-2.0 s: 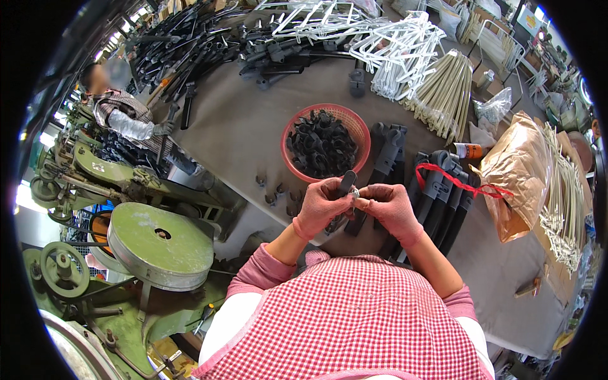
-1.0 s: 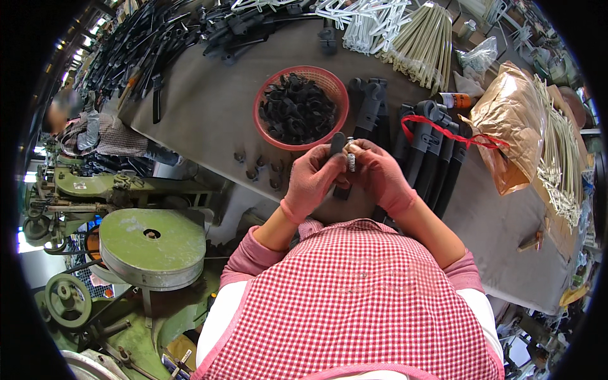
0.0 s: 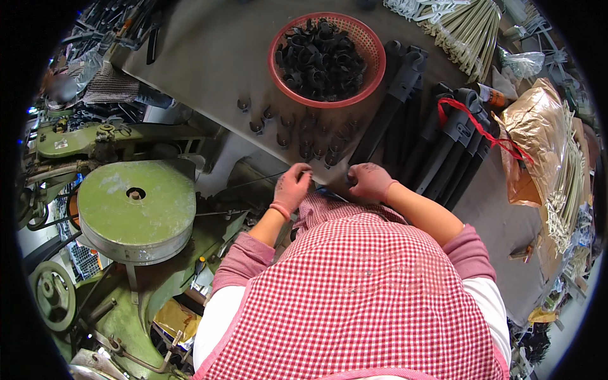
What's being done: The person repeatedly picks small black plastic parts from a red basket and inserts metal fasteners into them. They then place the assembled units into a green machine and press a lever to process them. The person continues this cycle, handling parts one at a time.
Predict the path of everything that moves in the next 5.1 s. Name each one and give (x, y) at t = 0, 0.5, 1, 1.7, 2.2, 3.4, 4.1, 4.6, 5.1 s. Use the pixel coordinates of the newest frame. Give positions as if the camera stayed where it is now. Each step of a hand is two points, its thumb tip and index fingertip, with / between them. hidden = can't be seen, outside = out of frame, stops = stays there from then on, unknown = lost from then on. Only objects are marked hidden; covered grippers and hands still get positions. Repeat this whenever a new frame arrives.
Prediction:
black plastic clip: hidden hidden (301, 56) (375, 110) (377, 120) (393, 126) (334, 166) (320, 162) hidden
small metal spring: hidden (360, 173) (386, 113) (387, 128) (389, 142) (396, 140) hidden hidden hidden
left hand: (310, 171)/(311, 167) (308, 77)/(310, 77) (303, 62)/(298, 57) (382, 127)/(385, 120) (382, 136)/(387, 132) (386, 141)/(391, 130) (324, 175)/(330, 171) (320, 166)/(315, 157) (327, 82)/(325, 83)
right hand: (351, 187)/(353, 177) (364, 169)/(360, 171) (395, 119)/(387, 116) (396, 137)/(388, 136) (398, 150)/(391, 149) (400, 124)/(393, 120) (356, 163)/(353, 173) (377, 155)/(376, 159) (405, 152)/(398, 152)

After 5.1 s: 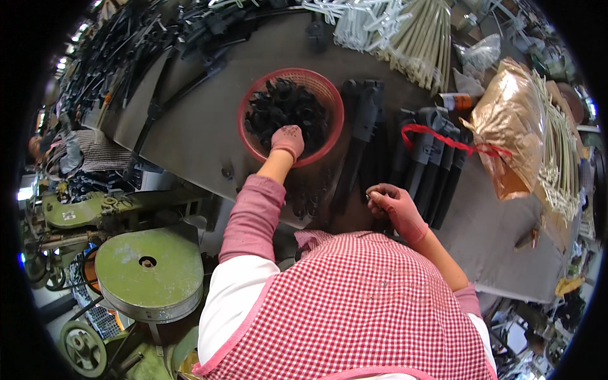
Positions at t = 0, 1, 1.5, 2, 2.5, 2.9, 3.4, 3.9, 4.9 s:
black plastic clip: hidden (347, 179) (371, 184) (444, 207) (369, 202) (329, 318) (291, 366) (254, 372) hidden
small metal spring: (369, 197) (349, 192) hidden hidden hidden hidden hidden hidden hidden
black tube with gray joint: (359, 141) (359, 141) (359, 141) (379, 156) (373, 277) (321, 343) (298, 373) outside (264, 365)
left hand: (297, 137)/(297, 138) (339, 190)/(342, 182) (357, 188)/(360, 183) (383, 163)/(364, 141) (378, 290)/(354, 275) (333, 337)/(301, 343) (307, 369)/(281, 373) (276, 379)/outside (272, 366)/(261, 365)
right hand: (374, 192)/(369, 193) (356, 193)/(349, 188) (365, 205)/(369, 193) (443, 215)/(442, 209) (384, 212)/(365, 198) (336, 309)/(341, 307) (288, 365)/(295, 361) (255, 370)/(252, 370) (254, 357)/(254, 354)

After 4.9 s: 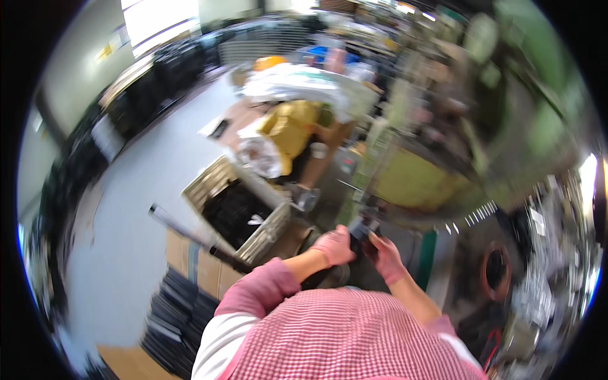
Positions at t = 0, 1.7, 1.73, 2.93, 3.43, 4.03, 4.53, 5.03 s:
black tube with gray joint: hidden (471, 329) (472, 328) (414, 278) (381, 272) (351, 249) (342, 242) (343, 244)
black plastic clip: hidden hidden hidden (478, 270) (406, 270) (369, 232) (365, 226) (363, 229)
left hand: (352, 254)/(337, 236) (297, 277)/(299, 275) (308, 281)/(310, 279) (413, 292)/(416, 266) (382, 286)/(381, 255) (356, 261)/(347, 235) (348, 256)/(335, 233) (347, 257)/(335, 236)
right hand: (373, 237)/(371, 237) (459, 324)/(462, 329) (460, 322)/(464, 327) (472, 274)/(471, 270) (417, 274)/(412, 269) (380, 238)/(380, 237) (372, 228)/(371, 232) (369, 231)/(370, 237)

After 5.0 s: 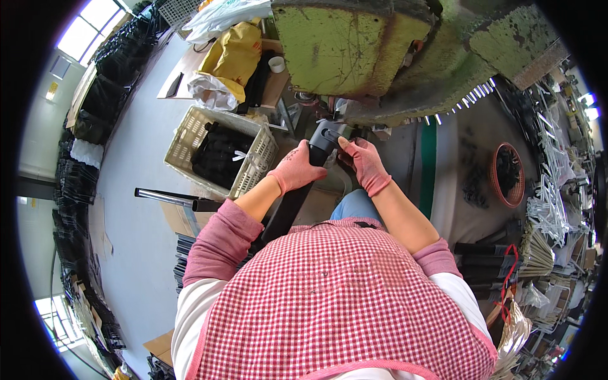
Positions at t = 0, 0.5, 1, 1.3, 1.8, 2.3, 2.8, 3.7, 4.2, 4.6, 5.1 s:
black tube with gray joint: (315, 158) (315, 157) (315, 157) (314, 152) (245, 207) hidden hidden hidden hidden hidden hidden
black tube with gray joint: hidden hidden hidden hidden hidden (482, 259) (471, 217) (412, 188) (358, 183) (326, 166) (319, 156)
black plastic clip: hidden hidden hidden hidden hidden hidden hidden (464, 132) (385, 170) (344, 145) (338, 133)
left hand: (324, 172)/(306, 151) (324, 172)/(307, 152) (327, 171)/(305, 151) (326, 166)/(305, 142) (253, 200)/(250, 207) (306, 200)/(309, 195) (467, 225)/(469, 210) (407, 202)/(411, 156) (365, 195)/(353, 161) (336, 178)/(316, 147) (325, 166)/(306, 142)
right hand: (341, 137)/(346, 143) (341, 139)/(347, 140) (345, 138)/(346, 148) (349, 134)/(347, 143) (394, 216)/(392, 219) (474, 250)/(477, 265) (440, 221)/(448, 217) (467, 144)/(462, 133) (395, 175)/(391, 171) (357, 149)/(359, 147) (348, 134)/(341, 127)

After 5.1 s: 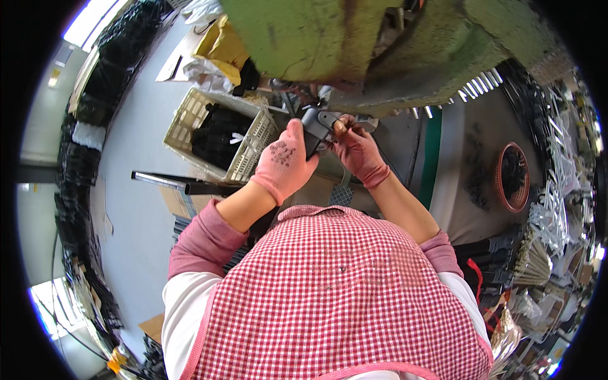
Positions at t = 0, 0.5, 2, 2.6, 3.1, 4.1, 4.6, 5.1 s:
black tube with gray joint: hidden hidden hidden hidden hidden (476, 246) (460, 182) (419, 194)
left hand: (314, 154)/(294, 129) (318, 147)/(298, 115) (314, 156)/(294, 135) (316, 159)/(299, 137) (318, 151)/(300, 127) (306, 170)/(307, 167) (449, 186)/(443, 169) (395, 207)/(399, 163)
right hand: (339, 122)/(333, 114) (340, 114)/(336, 109) (333, 124)/(329, 121) (338, 128)/(337, 129) (352, 127)/(351, 126) (458, 240)/(462, 253) (456, 198)/(454, 200) (476, 154)/(471, 151)

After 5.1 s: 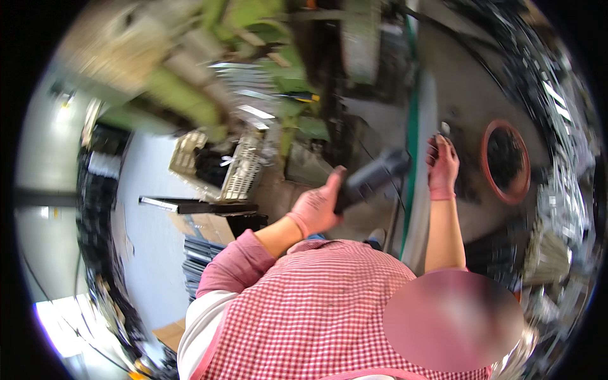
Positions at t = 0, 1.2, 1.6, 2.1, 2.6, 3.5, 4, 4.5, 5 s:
black tube with gray joint: (344, 197) (259, 187) (249, 172) (247, 162) (256, 159) (258, 221) (209, 175) hidden hidden
black plastic clip: (443, 133) (273, 168) (267, 147) (262, 134) (274, 139) (276, 199) hidden hidden hidden
left hand: (341, 213)/(338, 167) (265, 199)/(251, 172) (257, 182)/(238, 155) (255, 175)/(238, 154) (262, 175)/(247, 158) (260, 228)/(270, 216) (216, 183)/(216, 184) (277, 213)/(280, 207) (299, 290)/(289, 265)
right hand: (440, 141)/(434, 139) (279, 173)/(287, 171) (274, 149)/(278, 144) (266, 136)/(272, 135) (281, 142)/(280, 142) (305, 199)/(304, 200) (378, 252)/(377, 253) (421, 261)/(419, 262) (364, 236)/(367, 236)

